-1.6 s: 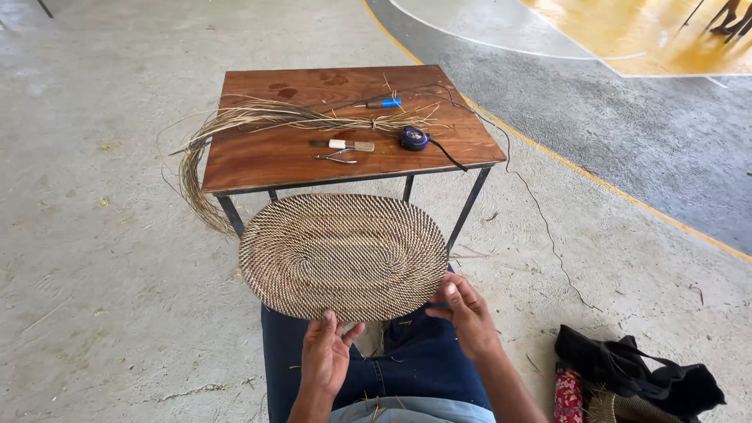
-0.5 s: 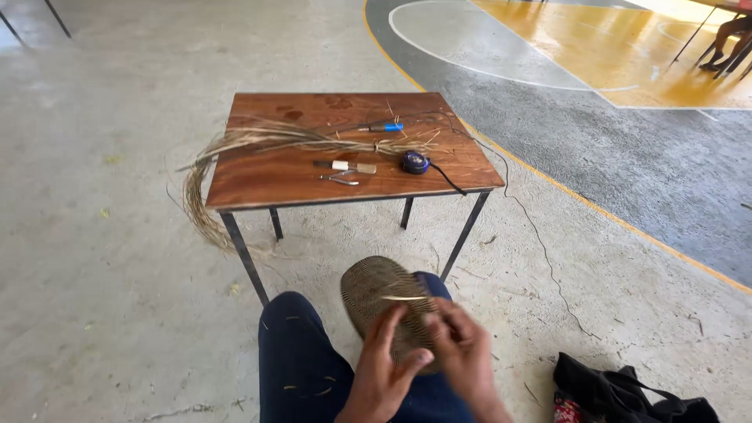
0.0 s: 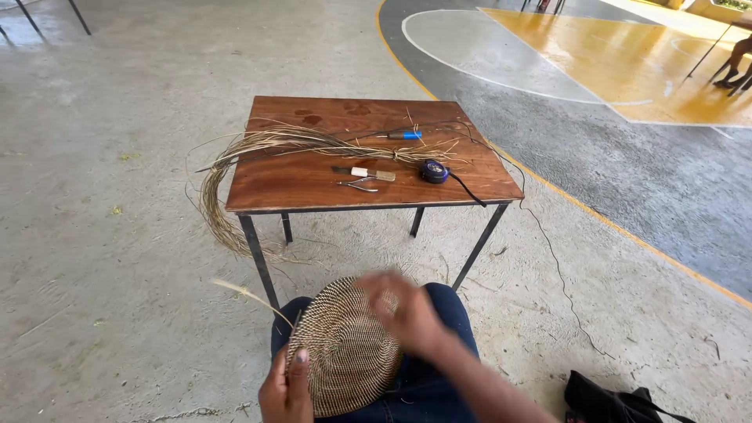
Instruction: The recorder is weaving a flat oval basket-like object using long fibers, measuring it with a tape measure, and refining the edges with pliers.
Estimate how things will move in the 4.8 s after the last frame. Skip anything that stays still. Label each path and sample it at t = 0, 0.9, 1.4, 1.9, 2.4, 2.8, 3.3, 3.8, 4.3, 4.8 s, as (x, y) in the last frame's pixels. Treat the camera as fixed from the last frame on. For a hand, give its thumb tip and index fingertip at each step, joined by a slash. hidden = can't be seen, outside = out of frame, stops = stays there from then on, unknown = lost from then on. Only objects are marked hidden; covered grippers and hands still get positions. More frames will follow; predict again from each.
oval woven mat: (343, 345) (367, 347) (400, 337) (434, 345) (426, 352) stops
small knife with white-banded handle: (363, 173) (395, 159) (483, 350) (485, 375) (461, 396) (460, 392) (465, 387) (481, 382) (483, 381) (475, 388)
left hand: (299, 356)/(300, 350) (323, 348)/(325, 339) (379, 350)/(382, 334) (422, 383)/(427, 344) (436, 394)/(439, 358) (435, 394)/(439, 359) (434, 392)/(438, 364) (432, 395)/(438, 361) (434, 394)/(442, 362) (435, 387)/(440, 353)
right hand: (374, 303)/(369, 302) (412, 176)/(408, 162) (487, 356)/(467, 354) (483, 383)/(474, 372) (454, 399)/(466, 364) (454, 399)/(466, 358) (458, 399)/(464, 356) (473, 397)/(469, 360) (480, 394)/(469, 351) (471, 389)/(470, 351)

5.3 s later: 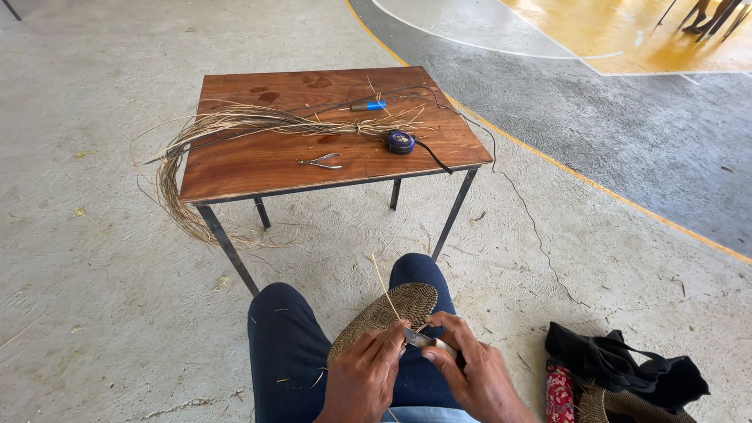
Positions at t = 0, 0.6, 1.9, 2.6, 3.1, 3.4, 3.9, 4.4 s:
oval woven mat: (384, 318) (384, 319) (334, 283) (340, 261) (358, 280) (359, 285) (361, 301) (357, 308)
small knife with white-banded handle: (432, 344) (431, 346) (531, 310) (527, 315) (486, 299) (482, 302) (474, 302) (463, 302)
left hand: (400, 351)/(403, 322) (399, 352)/(402, 324) (283, 268)/(277, 248) (243, 263)/(244, 253) (261, 282)/(265, 274) (262, 290)/(271, 280) (269, 302)/(273, 294) (266, 309)/(271, 302)
right hand: (428, 352)/(436, 314) (426, 354)/(433, 317) (509, 306)/(529, 295) (505, 304)/(508, 309) (472, 290)/(457, 285) (458, 290)/(452, 290) (444, 298)/(451, 291) (431, 304)/(447, 296)

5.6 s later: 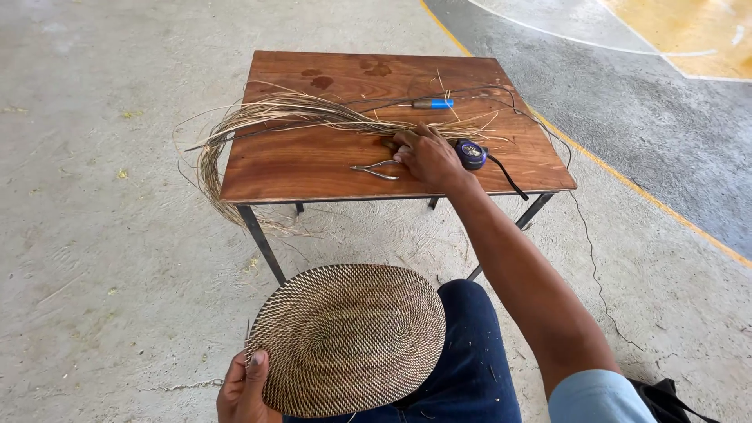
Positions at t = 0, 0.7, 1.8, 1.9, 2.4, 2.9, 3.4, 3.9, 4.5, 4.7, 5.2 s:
oval woven mat: (347, 338) (349, 321) (450, 321) (442, 321) (445, 342) (439, 333) (457, 340) (467, 378) (455, 378) (452, 371) (451, 367)
left hand: (257, 351)/(262, 349) (276, 333)/(280, 331) (361, 340)/(369, 336) (358, 343)/(365, 341) (384, 389)/(383, 396) (358, 368)/(361, 381) (353, 365)/(343, 354) (500, 334)/(494, 319) (483, 341)/(478, 327) (480, 337)/(483, 325) (473, 329)/(469, 323)
right hand: (396, 157)/(396, 136) (418, 177)/(420, 156) (552, 296)/(538, 287) (540, 297)/(528, 288) (530, 278)/(515, 272) (533, 281)/(519, 274) (547, 288)/(533, 279) (513, 331)/(497, 313) (485, 338)/(474, 320) (489, 339)/(475, 324) (479, 339)/(487, 332)

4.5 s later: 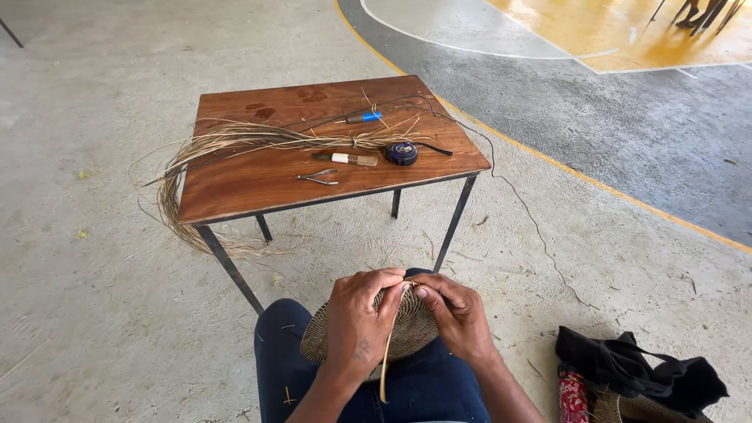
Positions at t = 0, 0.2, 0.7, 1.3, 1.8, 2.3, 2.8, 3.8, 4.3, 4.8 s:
left hand: (406, 286)/(400, 275) (404, 284)/(407, 276) (406, 285)/(403, 281) (415, 296)/(409, 289) (429, 310)/(421, 296) (431, 302)/(418, 300) (431, 307)/(421, 303) (421, 318)/(421, 308) (420, 316)/(420, 305) (416, 290)/(412, 289)
right hand: (419, 292)/(409, 280) (425, 294)/(413, 285) (413, 294)/(417, 284) (430, 290)/(430, 284) (434, 275)/(431, 271) (462, 256)/(487, 225) (490, 249)/(489, 239) (439, 295)/(436, 285) (434, 292)/(429, 272) (426, 291)/(430, 282)

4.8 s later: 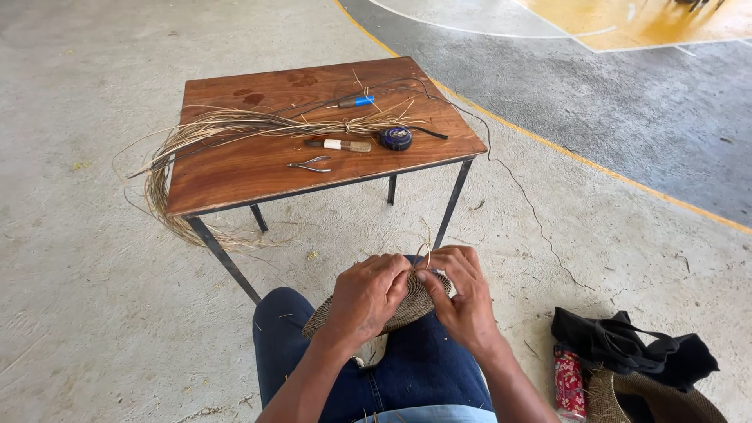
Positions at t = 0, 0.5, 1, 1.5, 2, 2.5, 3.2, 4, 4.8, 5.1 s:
oval woven mat: (388, 305) (385, 298) (384, 299) (376, 297) (377, 282) (397, 282) (394, 270) (391, 268) (333, 304) (331, 289)
left hand: (407, 274)/(403, 274) (400, 266)/(412, 252) (399, 266)/(408, 251) (402, 257)/(399, 255) (320, 201)/(321, 202) (345, 289)/(362, 297) (336, 302)/(352, 309) (348, 322)/(362, 335) (316, 344)/(305, 367) (312, 327)/(316, 337)
right hand: (417, 276)/(421, 267) (408, 244)/(406, 245) (406, 267)/(409, 263) (460, 264)/(456, 259) (438, 277)/(424, 276) (455, 288)/(438, 289) (455, 283)/(433, 281) (397, 311)/(459, 260) (296, 168)/(299, 152) (298, 167)/(306, 157)

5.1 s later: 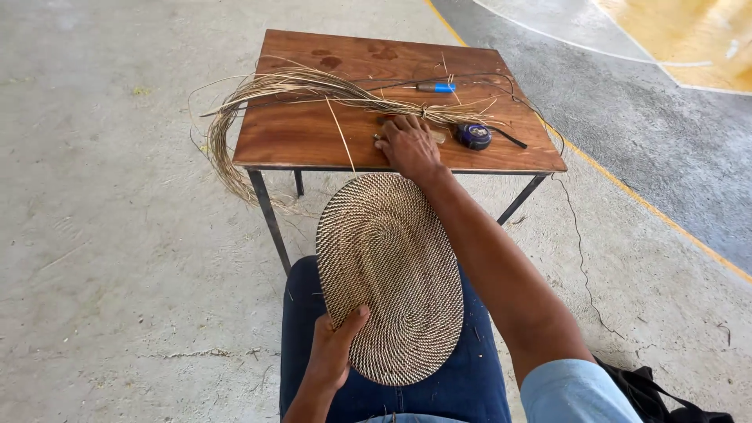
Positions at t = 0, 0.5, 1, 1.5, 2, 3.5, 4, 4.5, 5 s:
oval woven mat: (389, 277) (397, 282) (389, 266) (404, 261) (401, 259) (410, 267) (406, 269) (423, 272) (429, 275)
small metal pliers: (383, 139) (387, 122) (488, 212) (433, 343) (443, 336) (440, 341) (442, 351) (414, 356) (410, 356)
left hand: (363, 311)/(365, 322) (368, 310)/(371, 319) (362, 307)/(364, 321) (376, 311)/(378, 322) (378, 313)/(378, 323) (389, 324)/(385, 344) (366, 308)/(366, 333) (374, 318)/(375, 344) (382, 324)/(387, 351)
right hand: (376, 144)/(386, 136) (385, 123)/(392, 121) (507, 189)/(486, 204) (434, 337)/(424, 350) (442, 330)/(426, 342) (451, 326)/(435, 348) (448, 339)/(432, 347) (416, 348)/(405, 359) (411, 347)/(401, 358)

